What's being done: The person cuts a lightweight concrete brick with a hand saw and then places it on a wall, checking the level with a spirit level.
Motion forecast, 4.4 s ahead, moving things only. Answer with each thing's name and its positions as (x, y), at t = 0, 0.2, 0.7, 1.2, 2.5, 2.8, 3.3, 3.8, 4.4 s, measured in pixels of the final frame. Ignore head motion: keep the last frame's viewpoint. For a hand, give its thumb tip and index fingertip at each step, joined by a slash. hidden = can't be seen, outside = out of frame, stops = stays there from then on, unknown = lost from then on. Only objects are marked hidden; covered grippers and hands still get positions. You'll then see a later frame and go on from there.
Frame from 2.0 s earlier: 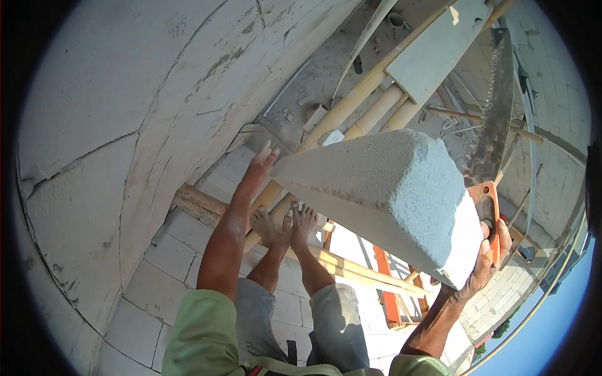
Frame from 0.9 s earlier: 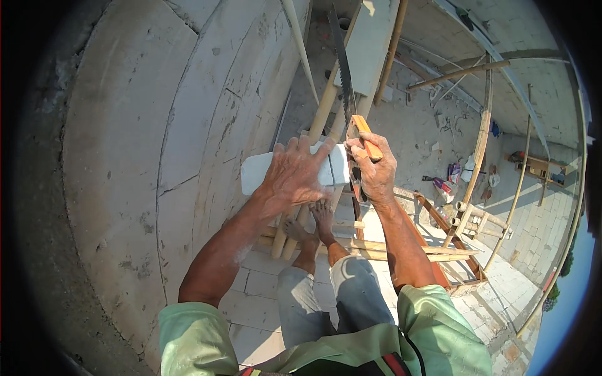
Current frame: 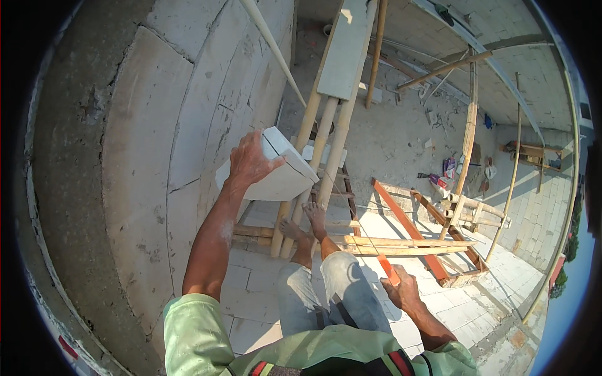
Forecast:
white lightweight concrete brick: (271, 175) (268, 176) (268, 175) (272, 176) (286, 175) (278, 175) (265, 175) (266, 176) (273, 173)
hand saw with orange handle: (362, 228) (362, 250) (358, 245) (344, 231) (305, 183) (319, 201) (335, 214) (332, 208) (322, 197)
left hand: (282, 160)/(260, 131) (280, 156)/(257, 130) (279, 157)/(258, 131) (277, 161)/(258, 134) (282, 169)/(266, 129) (278, 164)/(265, 130) (276, 157)/(265, 123) (285, 153)/(270, 121) (278, 162)/(269, 126)
right hand: (382, 281)/(389, 266) (387, 308)/(394, 291) (390, 310)/(396, 292) (378, 296)/(383, 276) (327, 232)/(329, 212) (342, 254)/(347, 233) (355, 252)/(355, 235) (360, 250)/(359, 235) (348, 243)/(348, 226)

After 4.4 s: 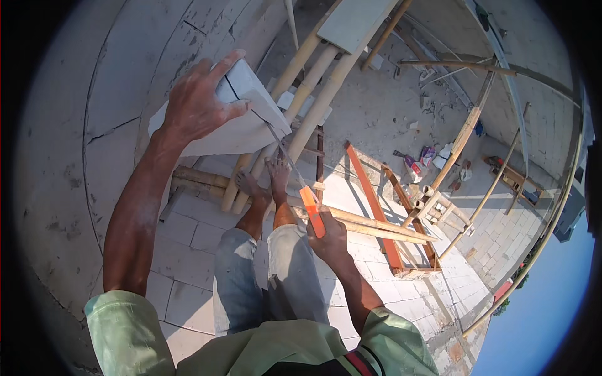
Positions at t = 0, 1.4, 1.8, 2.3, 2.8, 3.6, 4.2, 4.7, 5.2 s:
hand saw with orange handle: (290, 162) (297, 178) (306, 195) (303, 190) (300, 187) (285, 165) (285, 152) (301, 188) (298, 180)
left hand: (239, 107)/(238, 54) (239, 105)/(238, 53) (241, 103)/(240, 50) (232, 102)/(232, 51) (228, 98)/(229, 47) (239, 128)/(252, 72) (227, 110)/(232, 57) (232, 117)/(242, 63) (229, 108)/(237, 57)
right hand: (310, 227)/(316, 206) (317, 236)/(321, 215) (325, 252)/(329, 236) (324, 252)/(330, 231) (320, 247)/(326, 227) (299, 222)/(305, 209) (298, 213)/(301, 189) (315, 246)/(320, 221) (315, 239)/(319, 213)

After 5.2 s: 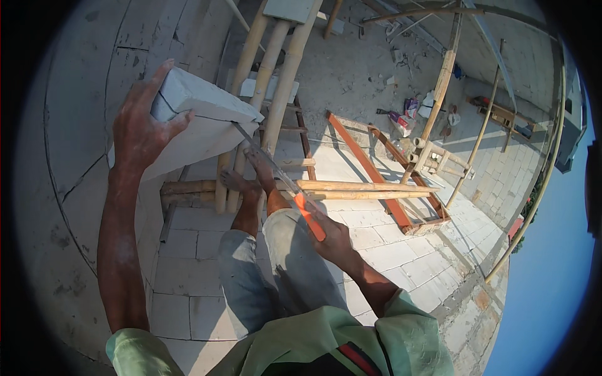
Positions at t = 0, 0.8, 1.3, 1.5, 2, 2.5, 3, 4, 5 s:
white lightweight concrete brick: (190, 127) (176, 126) (167, 127) (167, 123) (162, 114) (159, 114) (163, 109) (161, 109) (170, 114)
hand saw with orange handle: (275, 167) (255, 135) (253, 132) (253, 130) (250, 120) (258, 126) (251, 120) (260, 109) (244, 124)
left hand: (179, 118)/(170, 64) (177, 97)/(147, 65) (181, 86)/(150, 53) (177, 84)/(147, 51) (163, 79)/(137, 51) (155, 75)/(131, 51) (158, 74)/(136, 47) (153, 63)/(137, 43) (145, 98)/(134, 77)
right hand: (308, 223)/(305, 196) (288, 179)/(282, 154) (288, 172)/(282, 149) (286, 169)/(279, 145) (284, 157)/(275, 132) (293, 163)/(285, 137) (284, 149)/(278, 128) (310, 135)/(303, 119) (297, 184)/(292, 152)

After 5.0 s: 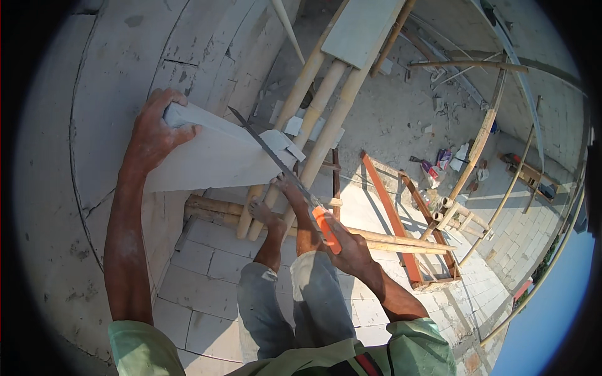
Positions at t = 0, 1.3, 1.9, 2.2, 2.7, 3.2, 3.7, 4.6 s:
white lightweight concrete brick: (214, 155) (208, 152) (214, 157) (227, 161) (228, 164) (228, 166) (222, 170) (220, 181)
hand saw with orange handle: (287, 174) (290, 169) (301, 187) (290, 167) (285, 163) (285, 161) (330, 163) (287, 173)
left hand: (190, 130)/(180, 104) (196, 118)/(185, 99) (191, 127)/(182, 109) (201, 130)/(190, 110) (188, 139)/(176, 119) (198, 141)/(187, 120) (182, 155)/(171, 136) (191, 194)/(177, 172)
right hand: (327, 244)/(330, 214) (333, 240)/(328, 217) (340, 246)/(333, 219) (325, 225)/(324, 196) (322, 224)/(316, 200) (313, 210)/(309, 185) (351, 213)/(352, 187) (318, 237)/(314, 210)

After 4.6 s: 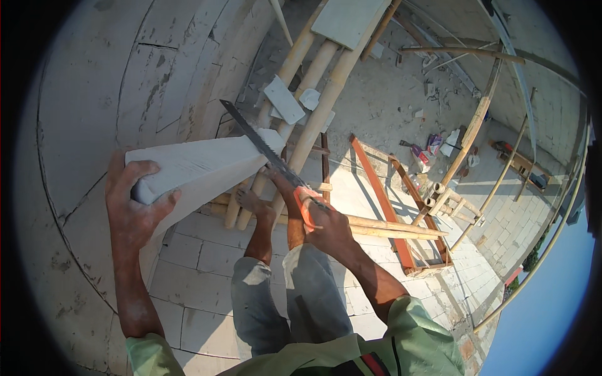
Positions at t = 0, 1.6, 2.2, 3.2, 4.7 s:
white lightweight concrete brick: (199, 174) (223, 210) (241, 188) (233, 170) (230, 162)
hand saw with orange handle: (275, 160) (283, 171) (282, 158) (278, 148) (291, 163)
left hand: (168, 190)/(151, 166) (254, 261)/(244, 230) (251, 258)/(240, 225) (226, 231)/(218, 200) (206, 207)/(196, 176)
right hand: (309, 228)/(304, 199) (316, 245)/(319, 218) (315, 224)/(313, 194) (301, 207)/(302, 178) (319, 225)/(318, 201)

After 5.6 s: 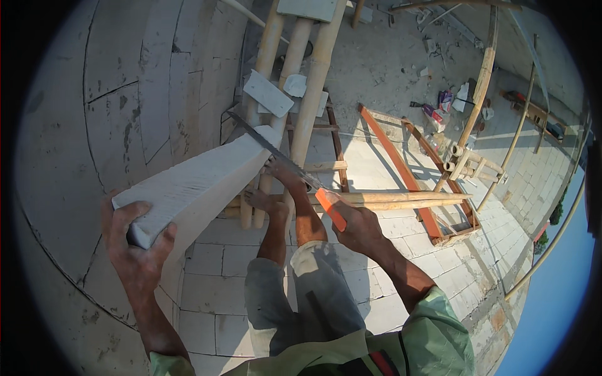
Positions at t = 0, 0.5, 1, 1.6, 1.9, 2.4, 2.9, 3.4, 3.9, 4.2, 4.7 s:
white lightweight concrete brick: (196, 188) (191, 188) (176, 198) (182, 195) (189, 195) (193, 202) (197, 215) (185, 222) (181, 232) (185, 234) (184, 238)
hand saw with orange handle: (290, 164) (290, 163) (275, 146) (287, 158) (276, 143) (268, 140) (265, 142) (256, 140) (251, 138) (265, 141) (264, 137)
left hand: (169, 231)/(142, 208) (171, 228)/(141, 204) (167, 222)/(143, 198) (167, 234)/(141, 210) (177, 237)/(142, 216) (181, 255)/(150, 236) (184, 278)/(154, 265) (181, 284)/(150, 272) (185, 289)/(158, 277) (188, 297)/(161, 286) (188, 304)/(164, 294)
right hand: (329, 214)/(322, 188) (334, 216)/(323, 187) (323, 198)/(318, 176) (333, 208)/(327, 182) (319, 182)/(313, 164) (312, 184)/(305, 162) (316, 191)/(305, 166) (302, 177)/(289, 155) (291, 170)/(276, 147) (312, 183)/(301, 158) (303, 173)/(294, 150)

